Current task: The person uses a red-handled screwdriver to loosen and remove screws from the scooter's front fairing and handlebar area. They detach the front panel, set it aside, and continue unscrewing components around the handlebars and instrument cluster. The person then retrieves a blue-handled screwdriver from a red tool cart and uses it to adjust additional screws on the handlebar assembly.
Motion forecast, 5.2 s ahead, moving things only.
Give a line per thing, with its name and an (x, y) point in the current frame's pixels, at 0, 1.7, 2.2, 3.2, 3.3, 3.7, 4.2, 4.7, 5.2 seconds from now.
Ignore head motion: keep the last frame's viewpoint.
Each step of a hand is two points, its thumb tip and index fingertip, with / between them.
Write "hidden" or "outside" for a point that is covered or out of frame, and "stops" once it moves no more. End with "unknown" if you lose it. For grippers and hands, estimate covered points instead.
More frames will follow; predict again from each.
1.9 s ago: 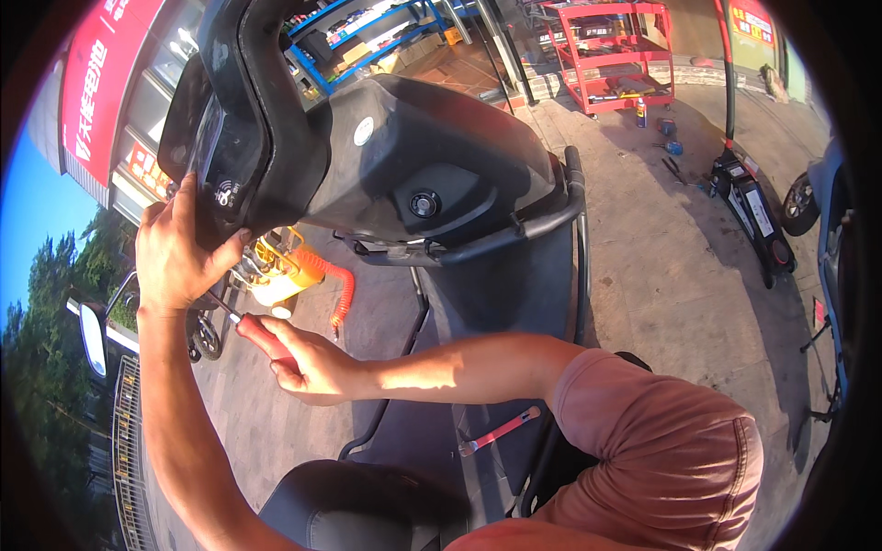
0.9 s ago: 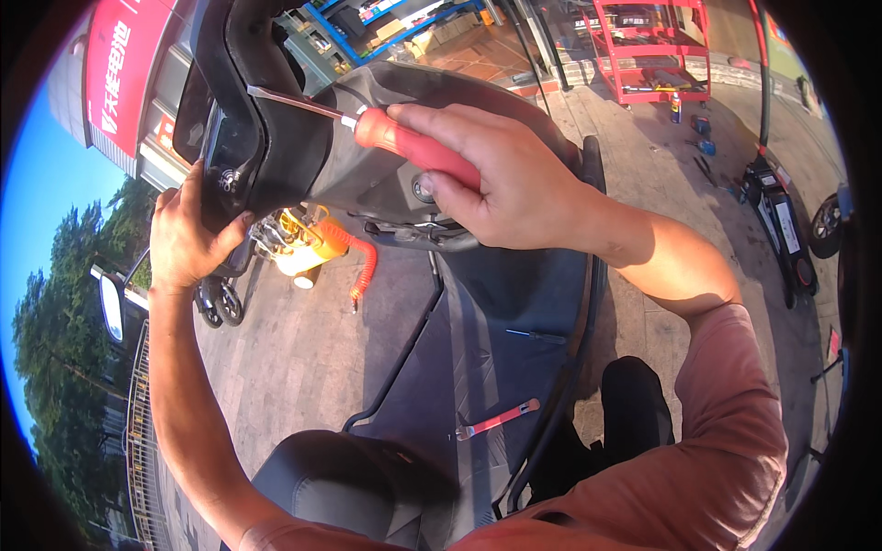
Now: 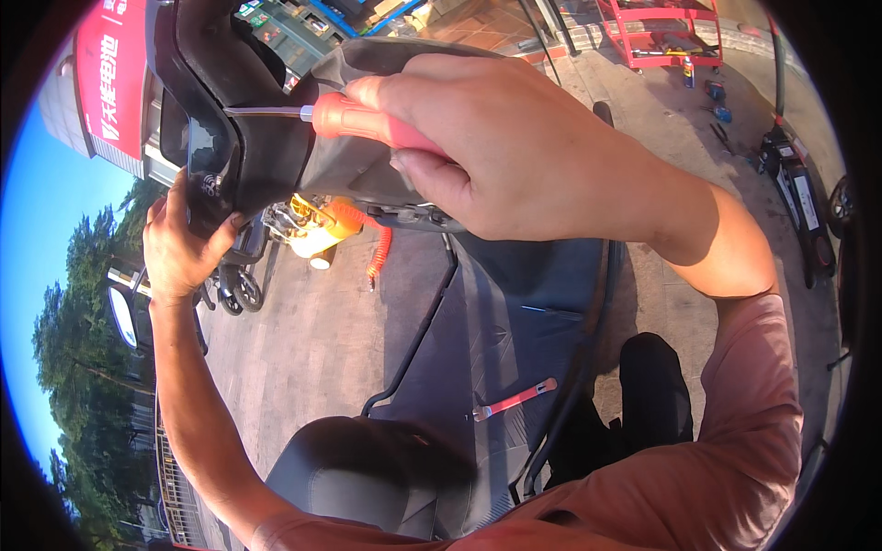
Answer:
red-handled flathead screwdriver: (342, 116) hidden (128, 109) (28, 170) hidden (129, 68) (612, 187) (683, 223) (683, 249)
left hand: (232, 219)/(180, 169) (245, 151)/(192, 115) (248, 148)/(190, 110) (246, 149)/(201, 109) (246, 148)/(200, 108) (251, 146)/(194, 105) (249, 154)/(192, 115) (235, 161)/(184, 128) (230, 122)/(163, 89)

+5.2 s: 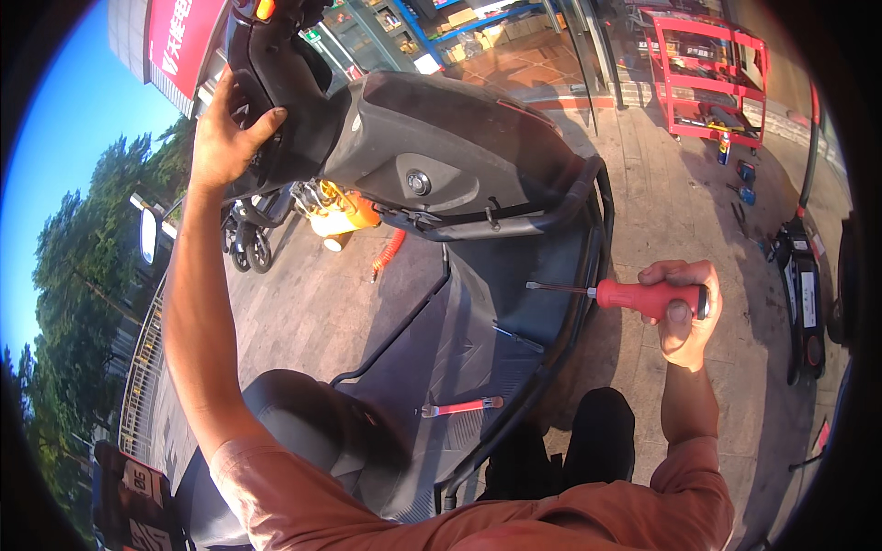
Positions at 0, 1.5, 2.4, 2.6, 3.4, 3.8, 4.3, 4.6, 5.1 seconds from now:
red-handled flathead screwdriver: (619, 295) (779, 172) outside outside outside (377, 1) outside outside (402, 6)
left hand: (281, 109)/(235, 66) (277, 135)/(278, 53) (251, 87)/(244, 149) (266, 71)/(241, 137) (264, 94)/(219, 126) (298, 67)/(224, 132) (289, 69)/(229, 126) (286, 68)/(222, 155) (300, 43)/(241, 150)
right hand: (674, 305)/(673, 276) (809, 115)/(802, 143) outside outside outside outside outside outside outside/(401, 9)

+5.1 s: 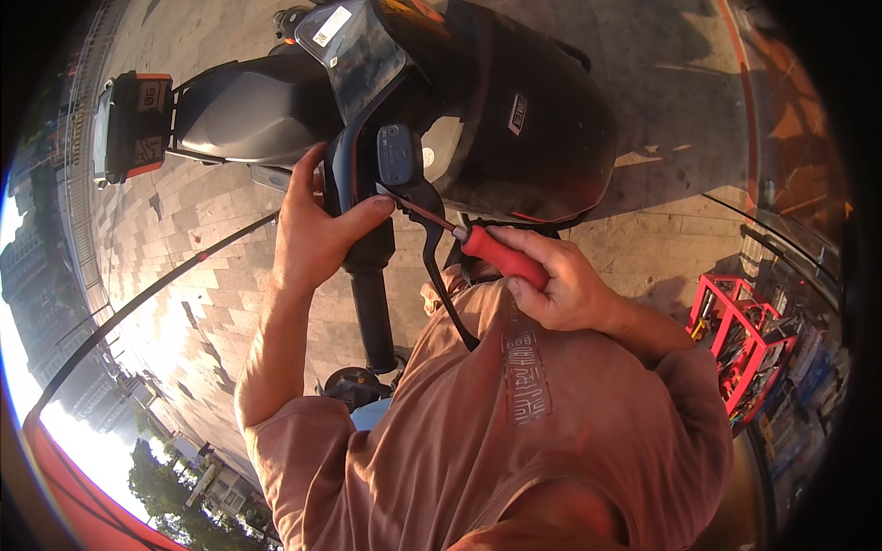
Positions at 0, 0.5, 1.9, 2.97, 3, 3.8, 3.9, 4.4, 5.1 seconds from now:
red-handled flathead screwdriver: (477, 242) (477, 243) (478, 242) (466, 248) (465, 247) (460, 253) (459, 254) (457, 255) (489, 260)
left hand: (388, 201)/(328, 151) (370, 176)/(344, 167) (386, 207)/(348, 180) (388, 211)/(347, 180) (389, 211)/(348, 180) (385, 210)/(348, 179) (382, 212)/(349, 180) (381, 215)/(351, 184) (400, 218)/(345, 177)
right hand: (515, 282)/(493, 228) (511, 282)/(492, 227) (509, 279)/(485, 225) (495, 288)/(475, 230) (495, 287)/(476, 230) (491, 296)/(473, 241) (490, 296)/(468, 242) (488, 297)/(467, 241) (511, 303)/(493, 251)

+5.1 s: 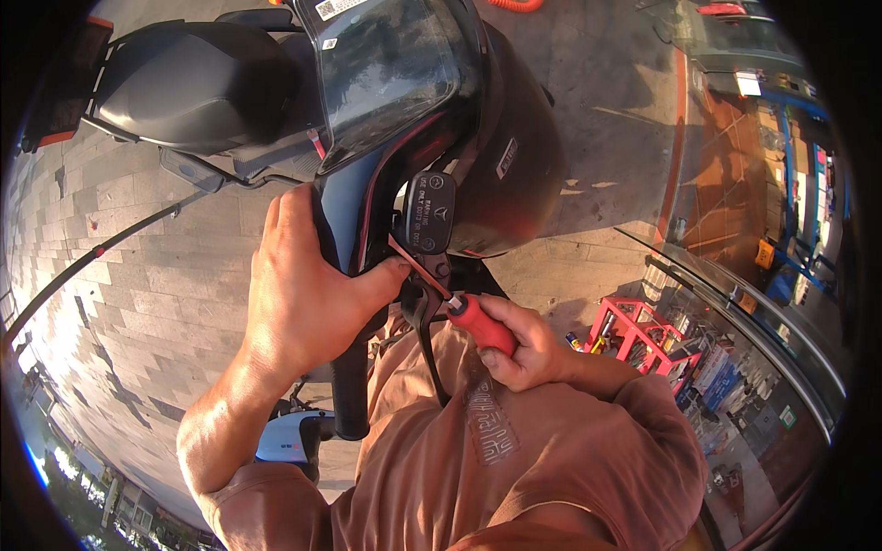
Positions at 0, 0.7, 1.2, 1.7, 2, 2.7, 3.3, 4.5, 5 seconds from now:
red-handled flathead screwdriver: (463, 309) (469, 315) (475, 315) (470, 320) (469, 320) (491, 298) (493, 235) (500, 308) (459, 325)
left hand: (389, 264)/(317, 199) (388, 271)/(326, 203) (409, 274)/(324, 195) (410, 43)/(463, 35) (418, 43)/(482, 34) (427, 82)/(427, 34) (444, 180)/(345, 108) (323, 236)/(258, 168) (343, 248)/(283, 157)
right hand: (482, 352)/(470, 300) (484, 360)/(470, 302) (488, 356)/(478, 299) (485, 361)/(477, 301) (485, 361)/(473, 299) (498, 344)/(487, 290) (507, 277)/(490, 220) (526, 348)/(505, 296) (495, 374)/(463, 313)

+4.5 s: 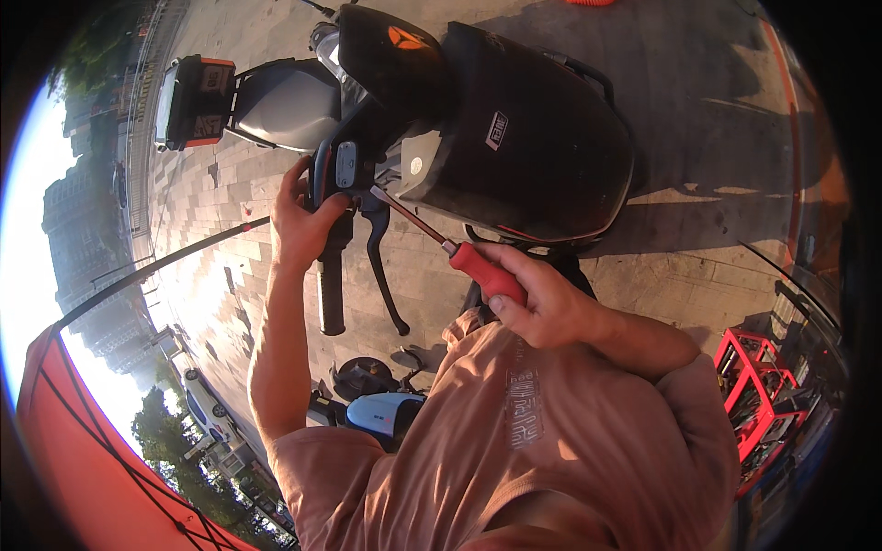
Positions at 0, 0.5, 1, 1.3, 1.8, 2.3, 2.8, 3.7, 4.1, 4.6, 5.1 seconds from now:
red-handled flathead screwdriver: (464, 258) (421, 266) (411, 254) (412, 255) (417, 247) (454, 256) (450, 177) (302, 121) (274, 147) (267, 156) (282, 165)
left hand: (342, 199)/(311, 161) (352, 206)/(320, 152) (359, 201)/(327, 151) (360, 201)/(327, 150) (363, 198)/(324, 149) (342, 191)/(310, 153) (323, 198)/(297, 170) (347, 212)/(313, 174) (347, 207)/(313, 171) (347, 197)/(316, 166) (347, 195)/(319, 165)
right hand: (494, 304)/(475, 249) (448, 318)/(431, 258) (426, 312)/(421, 251) (434, 308)/(422, 245) (437, 298)/(424, 237) (482, 299)/(464, 241) (491, 210)/(466, 169) (288, 124)/(311, 50) (279, 155)/(260, 109) (280, 156)/(253, 129) (297, 160)/(269, 139)

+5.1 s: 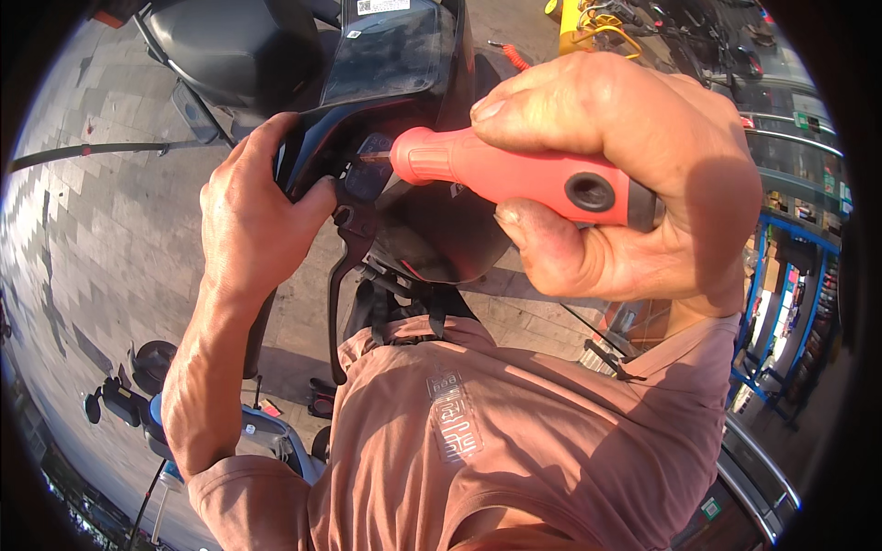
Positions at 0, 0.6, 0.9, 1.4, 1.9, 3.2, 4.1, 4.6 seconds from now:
red-handled flathead screwdriver: (462, 157) (519, 194) (516, 281) (415, 274) (393, 260) (534, 246) (499, 231) (456, 257)
left hand: (317, 183)/(291, 120) (322, 173)/(296, 111) (327, 179)/(296, 114) (330, 183)/(293, 113) (329, 192)/(292, 118) (329, 187)/(297, 118) (322, 219)/(282, 146) (321, 221)/(286, 147)
right hand: (506, 179)/(497, 111) (574, 230)/(582, 173) (550, 336)/(571, 283) (443, 334)/(463, 289) (416, 321)/(420, 257) (557, 303)/(561, 241) (539, 282)/(528, 226) (476, 314)/(459, 248)

